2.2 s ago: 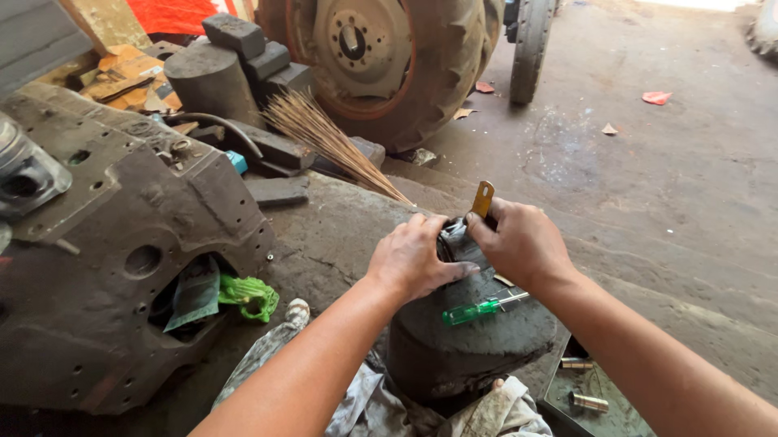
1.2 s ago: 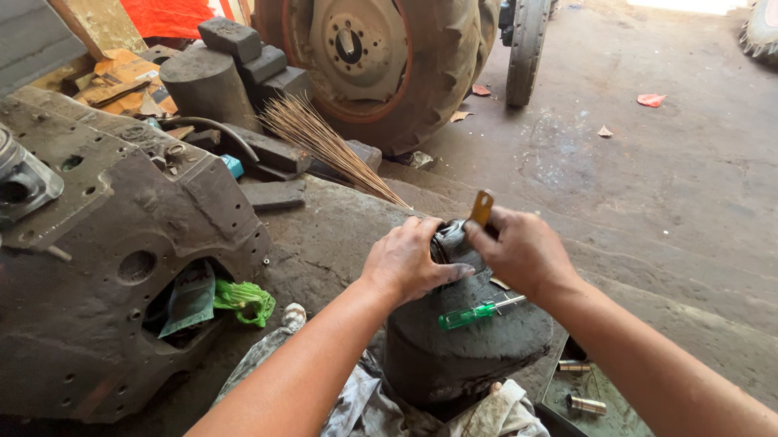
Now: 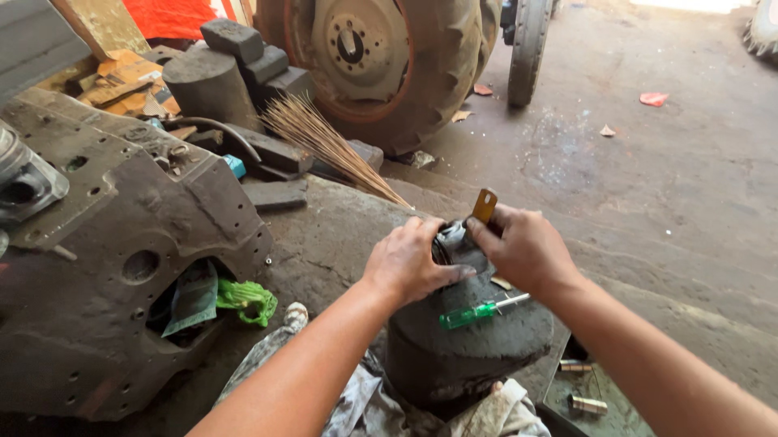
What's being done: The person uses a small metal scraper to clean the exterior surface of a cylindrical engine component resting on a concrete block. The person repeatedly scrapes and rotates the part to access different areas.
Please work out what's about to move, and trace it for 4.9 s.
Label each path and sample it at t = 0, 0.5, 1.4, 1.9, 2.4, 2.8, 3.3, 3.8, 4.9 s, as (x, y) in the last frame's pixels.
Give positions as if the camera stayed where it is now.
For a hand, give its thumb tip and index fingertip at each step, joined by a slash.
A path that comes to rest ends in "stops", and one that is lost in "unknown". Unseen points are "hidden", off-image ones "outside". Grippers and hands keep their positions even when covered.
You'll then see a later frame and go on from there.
flat brass-coloured scraper: (483, 209) (492, 205) (482, 209) (489, 206) (488, 206) (485, 209) (485, 205) (473, 210) (517, 201)
right hand: (474, 222)/(479, 222) (473, 221)/(478, 221) (473, 221)/(479, 221) (475, 219)/(480, 224) (474, 224)/(479, 225) (472, 222)/(481, 226) (471, 221)/(482, 227) (463, 223)/(473, 223) (504, 210)/(519, 212)

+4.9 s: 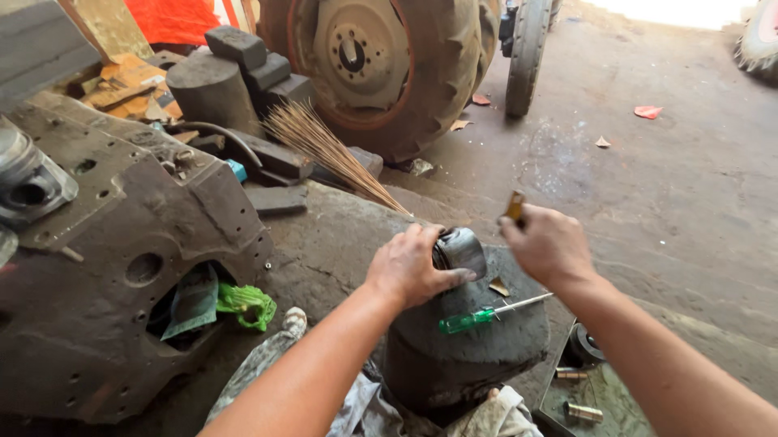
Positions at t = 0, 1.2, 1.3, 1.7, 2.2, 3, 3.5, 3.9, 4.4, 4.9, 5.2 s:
silver engine piston: (456, 254) (437, 266) (435, 268) (442, 268) (461, 274) (453, 277) (460, 279) (461, 273) (463, 271) (469, 270) (469, 272)
flat brass-coloured scraper: (514, 210) (547, 263) (546, 263) (572, 273) (593, 265) hidden hidden (553, 229) (501, 231) (494, 240) (486, 245)
left hand: (471, 281)/(442, 234) (456, 287)/(422, 239) (454, 286)/(420, 238) (462, 279)/(434, 243) (480, 295)/(451, 248) (472, 297)/(440, 255) (481, 295)/(450, 252) (481, 289)/(450, 244) (471, 300)/(445, 247) (477, 303)/(452, 243) (475, 305)/(453, 242)
right hand: (501, 218)/(516, 221) (541, 266)/(545, 268) (541, 266)/(544, 267) (568, 275)/(572, 275) (597, 278)/(598, 276) (548, 366)/(555, 374) (588, 323)/(595, 342) (547, 215)/(539, 235) (489, 243)/(488, 239) (481, 248)/(486, 246) (481, 251)/(484, 246)

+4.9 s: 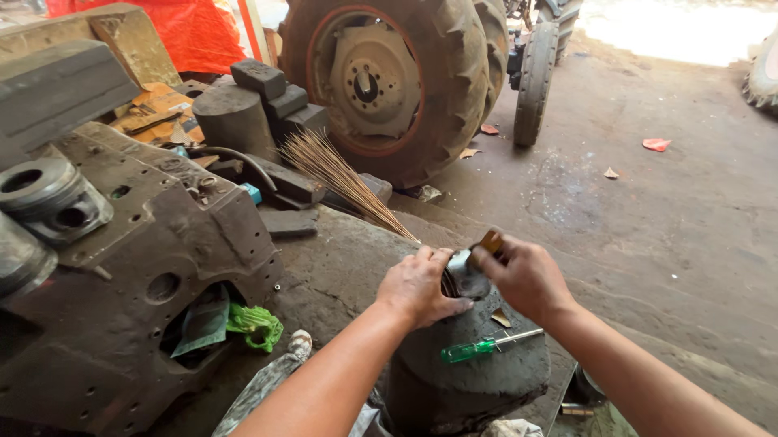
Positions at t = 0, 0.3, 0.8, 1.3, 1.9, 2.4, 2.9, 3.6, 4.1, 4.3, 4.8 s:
flat brass-coloured scraper: (489, 245) (480, 251) (478, 246) (475, 244) (483, 244) (496, 241) (486, 245) (487, 245) (485, 248) (494, 241) (517, 244)
right hand: (475, 252)/(480, 251) (475, 256)/(478, 252) (468, 255)/(473, 251) (471, 252)/(475, 251) (475, 255)/(484, 252) (480, 254)/(489, 253) (473, 255)/(484, 254) (478, 252)/(487, 255) (477, 253)/(484, 250) (478, 252)/(485, 253) (501, 251)/(507, 259)

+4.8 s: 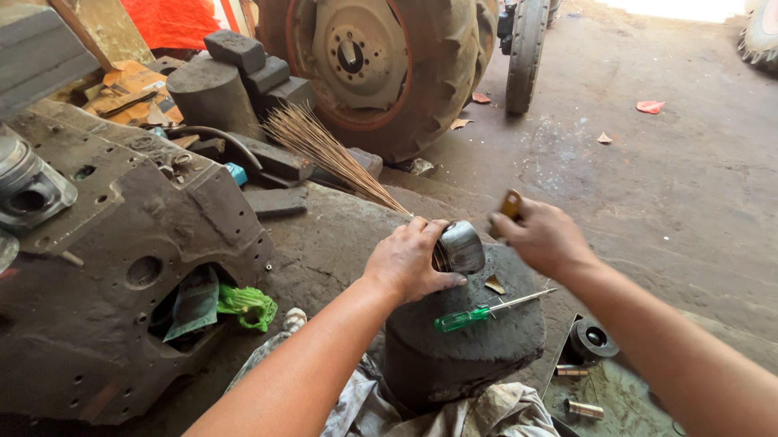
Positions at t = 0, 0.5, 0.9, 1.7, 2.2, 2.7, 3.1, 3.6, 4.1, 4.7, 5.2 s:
flat brass-coloured scraper: (508, 209) (516, 278) stops
right hand: (492, 217)/(498, 225) (518, 268)/(518, 251) (495, 287)/(497, 269) (459, 235)/(466, 231) (467, 236)/(478, 230) (464, 238)/(472, 226) (464, 232)/(477, 226) (466, 232)/(476, 225) (470, 232)/(480, 223) stops

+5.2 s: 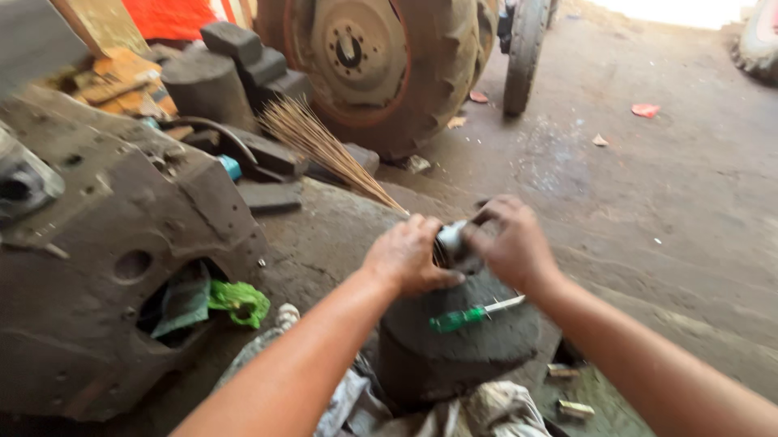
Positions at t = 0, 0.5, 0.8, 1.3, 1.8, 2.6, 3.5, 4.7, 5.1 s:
small scrap of sandpaper: hidden hidden hidden hidden (494, 221) (470, 230) (475, 232) hidden hidden
left hand: (460, 287)/(440, 230) (460, 285)/(439, 232) (458, 282)/(438, 231) (453, 279)/(438, 226) (455, 282)/(438, 227) (453, 281)/(441, 230) (458, 272)/(435, 230) (458, 266)/(430, 229) (459, 273)/(433, 239)
right hand: (467, 234)/(476, 224) (467, 231)/(478, 221) (463, 230)/(474, 221) (462, 229)/(474, 220) (487, 223)/(496, 222) (475, 233)/(473, 222) (481, 236)/(487, 232) outside outside

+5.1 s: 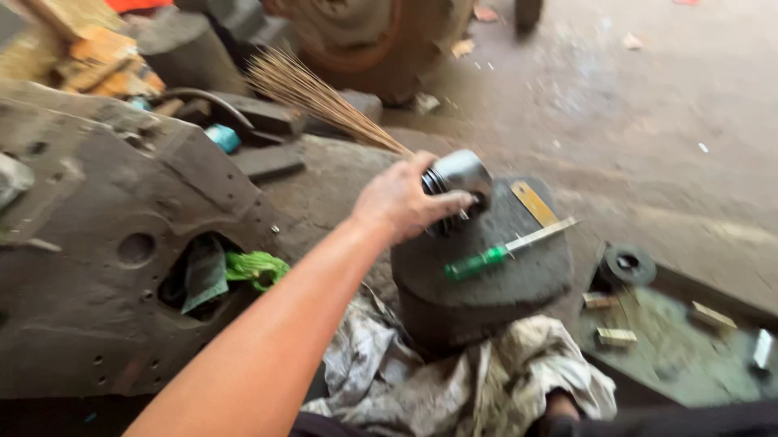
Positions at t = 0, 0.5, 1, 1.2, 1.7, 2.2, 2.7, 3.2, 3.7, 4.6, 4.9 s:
small scrap of sandpaper: hidden hidden hidden hidden hidden hidden hidden (484, 160) (453, 176) (463, 172) (463, 170)
left hand: (471, 206)/(440, 174) (463, 203)/(442, 161) (462, 202)/(432, 161) (461, 200)/(433, 163) (472, 211)/(441, 165) (477, 218)/(441, 169) (476, 206)/(441, 167) (477, 211)/(438, 157) (471, 219)/(438, 156) (465, 216)/(444, 152) (464, 215)/(444, 151)
right hand: outside/(366, 428) (456, 238)/(440, 218) (465, 165)/(473, 157) (464, 162)/(472, 153) (467, 160)/(473, 153) (470, 168)/(477, 161) (475, 169)/(482, 162) (487, 159)/(492, 156) (467, 167)/(481, 164) (475, 170)/(486, 162) (478, 173)/(486, 164)

